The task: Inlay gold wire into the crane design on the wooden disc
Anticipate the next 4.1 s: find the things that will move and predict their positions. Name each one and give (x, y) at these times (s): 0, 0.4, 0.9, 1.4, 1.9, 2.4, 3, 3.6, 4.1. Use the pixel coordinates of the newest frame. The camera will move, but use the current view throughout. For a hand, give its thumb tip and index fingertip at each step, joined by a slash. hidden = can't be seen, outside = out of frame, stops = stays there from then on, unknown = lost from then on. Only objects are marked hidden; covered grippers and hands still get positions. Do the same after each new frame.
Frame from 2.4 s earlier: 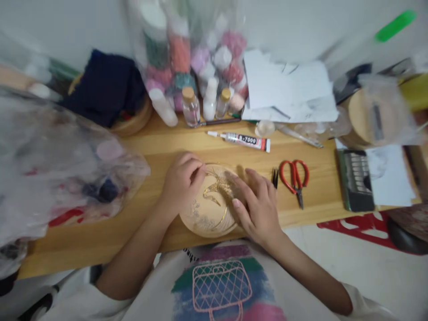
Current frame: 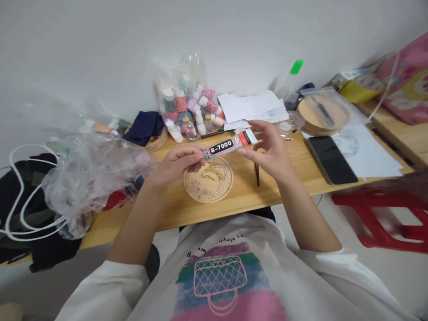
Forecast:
B-7000 glue tube: (227, 144) (247, 143) (251, 149) (257, 163) (252, 162) (251, 162) (254, 164) stops
left hand: (208, 154)/(202, 168) (215, 130)/(211, 141) (211, 138)/(213, 144) stops
right hand: (236, 152)/(239, 132) (248, 131)/(239, 139) (254, 138)/(249, 144) (251, 147)/(247, 161) (244, 149)/(238, 161) (243, 149)/(237, 161) (244, 150)/(239, 162) (240, 151)/(238, 162) (241, 153)/(236, 164)

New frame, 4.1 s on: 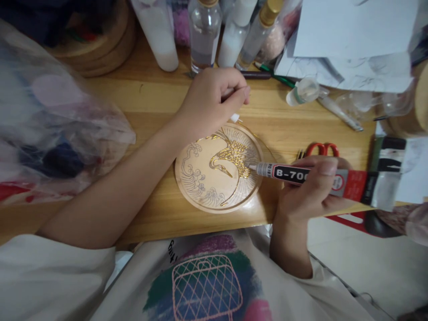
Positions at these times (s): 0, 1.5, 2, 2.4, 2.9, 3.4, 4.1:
B-7000 glue tube: (318, 179) (323, 183) (328, 185) (330, 182) (331, 181) (365, 158) hidden
left hand: (247, 94)/(245, 107) (245, 93)/(246, 107) (245, 93)/(247, 107) (245, 93)/(247, 107) (248, 93)/(246, 107) (289, 64)/(266, 91) unknown
right hand: (325, 158)/(295, 172) (333, 163)/(300, 172) (335, 167)/(302, 171) (337, 163)/(311, 170) (346, 162)/(310, 170) outside/(365, 141) unknown

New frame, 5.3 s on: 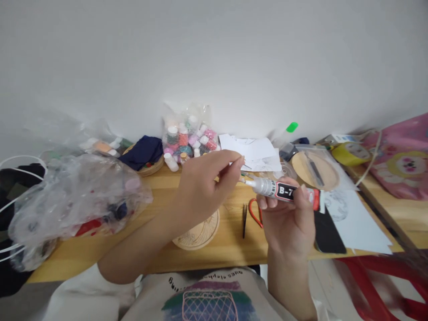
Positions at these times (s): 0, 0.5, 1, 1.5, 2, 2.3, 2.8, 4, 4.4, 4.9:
B-7000 glue tube: (289, 192) (267, 186) (221, 182) (216, 182) stops
small white glue cap: hidden (232, 181) (214, 180) (201, 178) (190, 177) stops
black tweezers: (244, 220) (244, 220) (244, 220) (245, 219) (242, 208) (238, 208) (236, 214) (244, 246) (241, 251) (240, 248)
thin gold wire strand: (224, 199) (224, 199) (224, 199) (224, 199) (219, 212) (210, 213) (218, 207) (224, 207) stops
left hand: (238, 160)/(242, 172) (225, 163)/(228, 173) (214, 169)/(213, 173) (208, 176)/(209, 182) (212, 204)/(214, 217) (198, 206)/(200, 216) (198, 208)/(200, 214) (217, 204)/(219, 213) (219, 205)/(223, 211) (219, 208)/(223, 211)
right hand: (300, 185)/(281, 183) (270, 177)/(258, 179) (242, 190)/(240, 189) (244, 214)/(244, 218) (240, 203)/(242, 203) (236, 208)/(240, 208) (232, 217)/(231, 208) (231, 239)/(226, 224) (232, 234)/(225, 227) (229, 232)/(221, 224)

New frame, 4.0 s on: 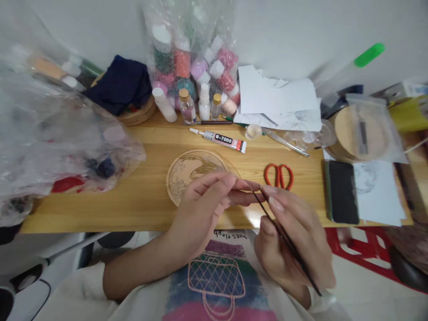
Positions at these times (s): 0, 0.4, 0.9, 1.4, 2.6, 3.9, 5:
black tweezers: (286, 241) (280, 246) (279, 243) (278, 239) (276, 237) (236, 182) (226, 175)
left hand: (242, 175)/(245, 188) (252, 179)/(255, 187) (248, 181)/(255, 187) (244, 179)/(246, 187) (246, 180)/(244, 186) (207, 189)/(211, 178) (207, 187)/(211, 176)
right hand: (256, 220)/(258, 206) (259, 214)/(254, 209) (254, 211)/(249, 204) (252, 209)/(248, 203) (254, 210)/(249, 201) (227, 178)/(223, 175) (219, 173)/(216, 171)

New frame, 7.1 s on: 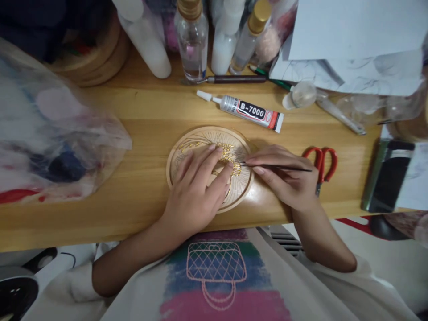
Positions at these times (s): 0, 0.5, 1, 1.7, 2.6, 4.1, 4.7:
left hand: (223, 183)/(230, 167) (223, 181)/(230, 166) (224, 182)/(230, 167) (240, 195)/(234, 166) (238, 192)/(234, 165) (234, 189)/(236, 166) (237, 190)/(234, 166)

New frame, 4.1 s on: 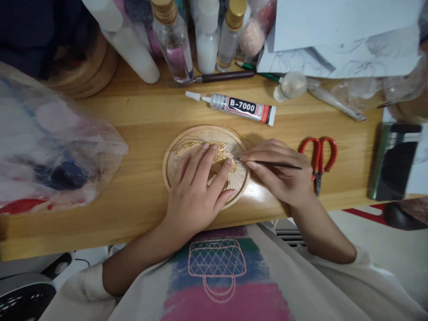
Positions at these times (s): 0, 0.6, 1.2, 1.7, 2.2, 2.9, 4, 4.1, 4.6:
black tweezers: (269, 163) (269, 164) (273, 160) (318, 139) (336, 130) (284, 164) (283, 165) hidden hidden
left hand: (231, 186)/(231, 163) (234, 187)/(229, 163) (227, 185)/(225, 161) (194, 165)/(194, 169) (174, 138)/(164, 120) (182, 144)/(178, 134) (195, 162)/(200, 142) (193, 161)/(197, 142) (187, 159)/(189, 164)
right hand: (247, 165)/(240, 162) (247, 165)/(239, 164) (252, 161)/(245, 159) (297, 134)/(284, 139) (320, 130)/(318, 108) (281, 167)/(278, 149) (277, 163)/(271, 156) (267, 160)/(265, 156) (271, 149)/(269, 143)

